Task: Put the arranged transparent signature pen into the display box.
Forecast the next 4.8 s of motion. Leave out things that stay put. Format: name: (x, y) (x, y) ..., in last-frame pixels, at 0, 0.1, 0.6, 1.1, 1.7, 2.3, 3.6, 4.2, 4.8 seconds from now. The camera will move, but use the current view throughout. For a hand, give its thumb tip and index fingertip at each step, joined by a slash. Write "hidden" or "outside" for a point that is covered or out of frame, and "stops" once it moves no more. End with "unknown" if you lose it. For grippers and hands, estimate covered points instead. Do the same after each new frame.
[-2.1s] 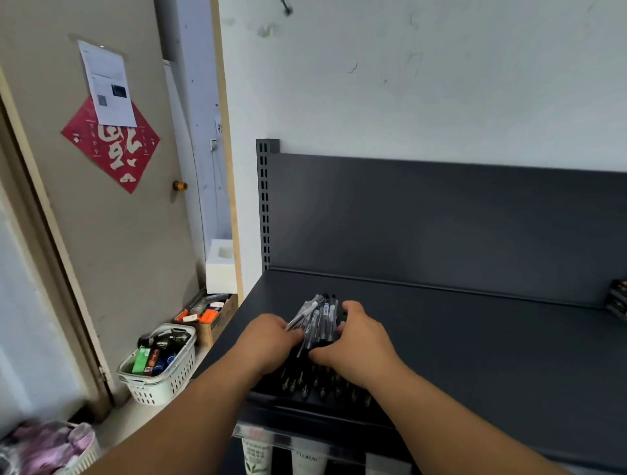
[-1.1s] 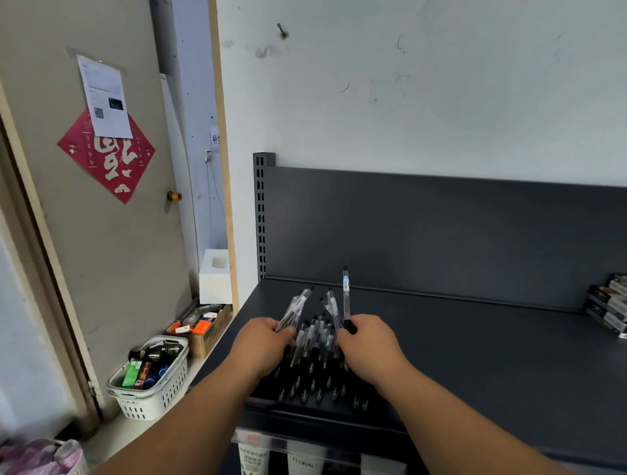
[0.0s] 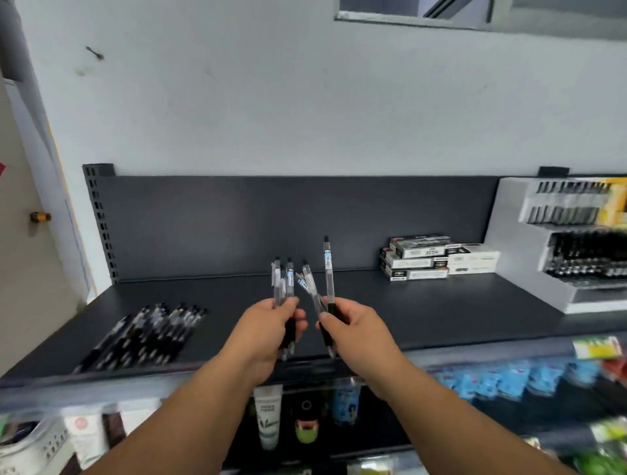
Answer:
bunch of transparent pens: (284, 299) (338, 303) (575, 290) (595, 231) (586, 197) (606, 180) (531, 181) (534, 183) (540, 177)
small bunch of transparent pens: (324, 299) (376, 303) outside outside hidden hidden hidden hidden hidden
transparent pen with black grip: hidden hidden hidden hidden (609, 216) outside (560, 195) (552, 202) (552, 202)
left hand: (295, 301)/(300, 304) (354, 308)/(357, 311) (594, 288)/(620, 307) (620, 233)/(623, 243) (604, 197)/(607, 209) (623, 181)/(624, 189) (544, 181)/(542, 187) (548, 184)/(549, 187) (551, 172)/(554, 183)
right hand: (321, 312)/(308, 307) (375, 320)/(363, 313) outside/(611, 323) outside (601, 226)/(595, 229) (621, 210)/(611, 212) (556, 179)/(545, 174) (554, 183)/(547, 177) (572, 165)/(566, 171)

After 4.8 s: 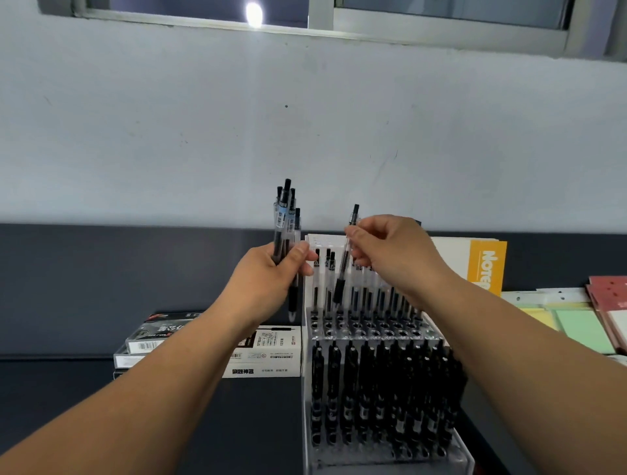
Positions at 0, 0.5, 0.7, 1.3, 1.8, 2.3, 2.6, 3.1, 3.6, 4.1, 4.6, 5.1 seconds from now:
bunch of transparent pens: (286, 245) (291, 259) (289, 264) (289, 268) (298, 264) (306, 260) (303, 260) (281, 262) (285, 266) (290, 264) (339, 251) (380, 250)
transparent pen with black grip: (346, 257) (342, 283) (340, 285) (341, 283) (342, 285) hidden hidden hidden hidden hidden hidden hidden
transparent pen with black grip: hidden hidden hidden hidden hidden hidden (318, 273) (316, 272) (315, 284) (314, 286) hidden hidden
transparent pen with black grip: hidden hidden hidden hidden hidden hidden hidden hidden hidden hidden (391, 262) (446, 288)
left hand: (303, 239)/(316, 256) (315, 264)/(310, 258) (312, 269)/(301, 237) (309, 270)/(307, 267) (318, 265)/(317, 272) (325, 262)/(330, 272) (318, 271)/(325, 277) (292, 269)/(298, 272) (298, 275)/(303, 280) (302, 268)/(309, 289) (346, 251)/(361, 255) (392, 250)/(402, 248)
right hand: (349, 226)/(345, 235) (341, 265)/(345, 284) (339, 263)/(352, 285) (344, 265)/(360, 281) (340, 243)/(341, 272) (317, 256)/(323, 256) (312, 251)/(326, 245) (318, 239)/(316, 230) (320, 267)/(324, 271) (315, 249)/(315, 250) (389, 234)/(391, 237) (425, 263)/(441, 269)

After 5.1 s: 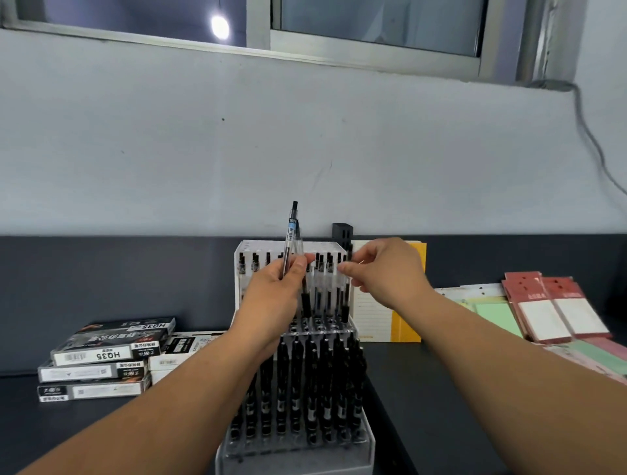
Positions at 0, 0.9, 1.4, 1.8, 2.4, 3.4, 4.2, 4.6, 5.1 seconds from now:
bunch of transparent pens: (292, 252) (325, 258) (316, 264) (319, 276) (321, 289) (308, 290) hidden hidden hidden
transparent pen with black grip: hidden (343, 273) (346, 269) (338, 282) (333, 284) (320, 289) hidden hidden hidden
left hand: (300, 252)/(314, 250) (339, 255)/(344, 260) (321, 258)/(320, 252) (327, 272)/(321, 270) (326, 298)/(321, 299) (315, 298)/(300, 305) outside unknown
right hand: (337, 263)/(350, 268) (334, 243)/(332, 249) (344, 237)/(339, 238) (328, 260)/(322, 262) (329, 270)/(323, 255) (318, 267)/(324, 237) outside unknown

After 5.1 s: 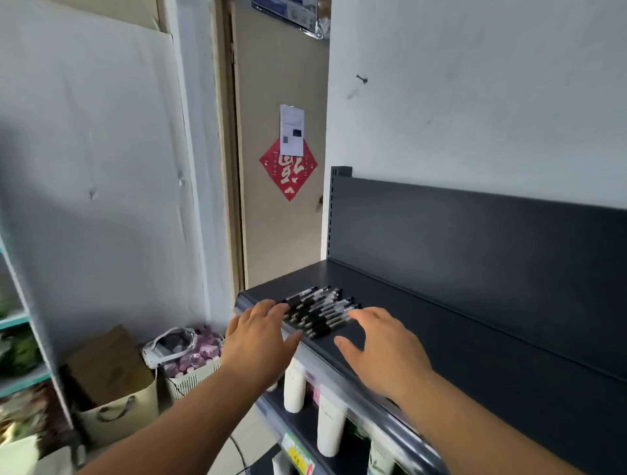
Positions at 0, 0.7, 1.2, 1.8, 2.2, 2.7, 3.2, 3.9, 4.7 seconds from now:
bunch of transparent pens: hidden (303, 294) (309, 294) (304, 289) (309, 282) (350, 273) outside hidden hidden
transparent pen with black grip: hidden (336, 307) (337, 306) (331, 303) (340, 294) (371, 285) outside hidden hidden
left hand: (305, 324)/(288, 294) (306, 299)/(288, 303) (309, 303)/(295, 305) (307, 298)/(288, 297) (306, 290)/(300, 297) (352, 281)/(356, 281) outside unknown
right hand: (336, 332)/(346, 304) (316, 310)/(342, 295) (316, 313)/(356, 293) (315, 316)/(336, 312) (340, 309)/(337, 320) (362, 297)/(363, 294) outside unknown

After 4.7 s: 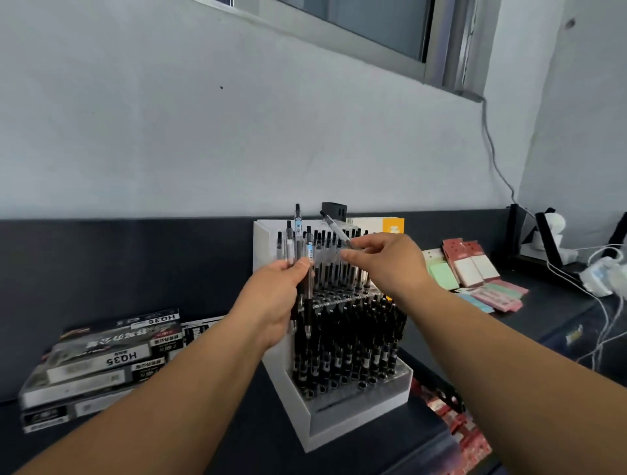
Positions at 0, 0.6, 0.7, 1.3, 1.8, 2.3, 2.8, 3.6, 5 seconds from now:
bunch of transparent pens: (297, 260) (307, 237) (308, 234) (311, 231) (309, 232) (312, 233) (304, 236) (331, 231) (310, 235)
transparent pen with black grip: (344, 238) (351, 254) (351, 256) (346, 263) (348, 263) (353, 248) (345, 263) hidden hidden
transparent pen with black grip: hidden hidden hidden hidden hidden hidden hidden (344, 239) (331, 258)
left hand: (308, 259)/(318, 268) (316, 239)/(327, 248) (319, 235)/(329, 243) (317, 234)/(323, 231) (316, 234)/(322, 231) (319, 237)/(322, 235) (310, 241)/(318, 243) (337, 234)/(344, 235) (317, 238)/(321, 241)
right hand: (340, 247)/(348, 243) (340, 263)/(352, 266) (339, 265)/(354, 275) (336, 275)/(353, 289) (335, 275)/(360, 287) (341, 253)/(355, 268) (332, 272)/(345, 278) (349, 214)/(344, 225) (332, 247)/(330, 238)

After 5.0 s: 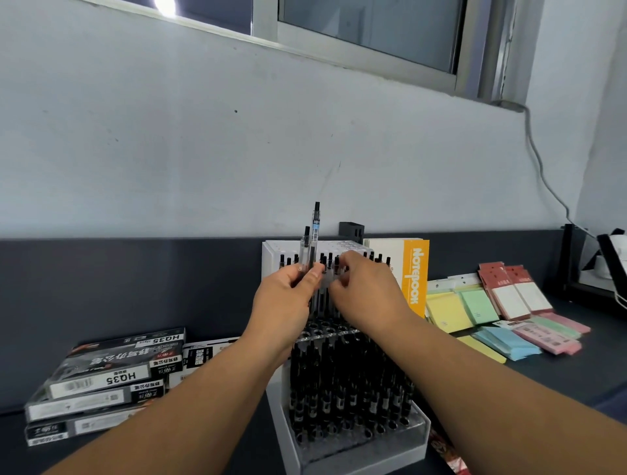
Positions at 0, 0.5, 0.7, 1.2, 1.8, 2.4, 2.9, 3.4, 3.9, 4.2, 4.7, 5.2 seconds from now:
bunch of transparent pens: (311, 259) (313, 257) (307, 256) (311, 259) (325, 260) (317, 270) (316, 277) (312, 288) (315, 289) (313, 289) hidden hidden
transparent pen with black grip: hidden hidden hidden hidden (348, 245) (345, 273) (339, 282) (327, 287) (327, 287) (329, 287) hidden hidden
left hand: (318, 263)/(324, 265) (321, 263)/(330, 264) (315, 261)/(324, 266) (319, 266)/(327, 269) (334, 261)/(344, 261) (324, 253)/(328, 244) (321, 261)/(317, 257) (321, 283)/(311, 287) (316, 295)/(304, 317) (316, 296)/(303, 317) (273, 300)/(251, 285) outside
right hand: (336, 272)/(336, 262) (340, 267)/(348, 277) (339, 269)/(351, 276) (342, 271)/(347, 265) (348, 231)/(343, 234) (342, 257)/(350, 259) (335, 268)/(342, 269) (329, 279)/(332, 283) (332, 276)/(340, 293) (332, 280)/(345, 296) (295, 275)/(296, 265) outside

